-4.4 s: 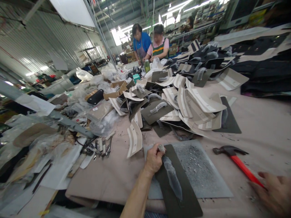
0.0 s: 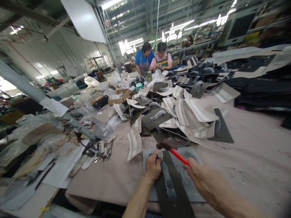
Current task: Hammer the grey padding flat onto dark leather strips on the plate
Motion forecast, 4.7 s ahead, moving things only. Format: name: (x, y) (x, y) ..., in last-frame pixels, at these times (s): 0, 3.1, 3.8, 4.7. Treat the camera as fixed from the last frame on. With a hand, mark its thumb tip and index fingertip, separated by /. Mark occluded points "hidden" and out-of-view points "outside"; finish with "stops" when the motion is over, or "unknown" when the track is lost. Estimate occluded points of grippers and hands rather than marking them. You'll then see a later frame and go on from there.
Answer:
red-handled claw hammer: (179, 157) (226, 173) stops
small metal punch tool: (160, 155) hidden (156, 151) (163, 154)
dark leather strip with grey padding: (134, 144) (170, 179) (172, 187) (173, 187)
right hand: (187, 166)/(191, 173) (168, 156)/(167, 159) (167, 175)/(164, 171) (173, 185)/(166, 174)

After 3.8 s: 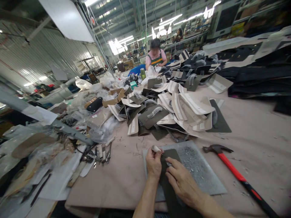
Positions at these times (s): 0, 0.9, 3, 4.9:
red-handled claw hammer: (229, 165) (229, 165) hidden (235, 165)
small metal punch tool: (156, 150) (163, 152) (167, 155) (161, 149)
left hand: (160, 149)/(160, 150) (166, 154)/(167, 153) (167, 160)/(171, 159) (163, 152)/(165, 151)
right hand: (169, 174)/(166, 170) (176, 182)/(168, 172) unknown

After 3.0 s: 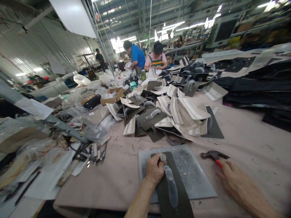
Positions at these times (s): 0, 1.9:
small metal punch tool: (163, 158) (157, 152)
left hand: (162, 162)/(166, 162) (159, 155)/(161, 154)

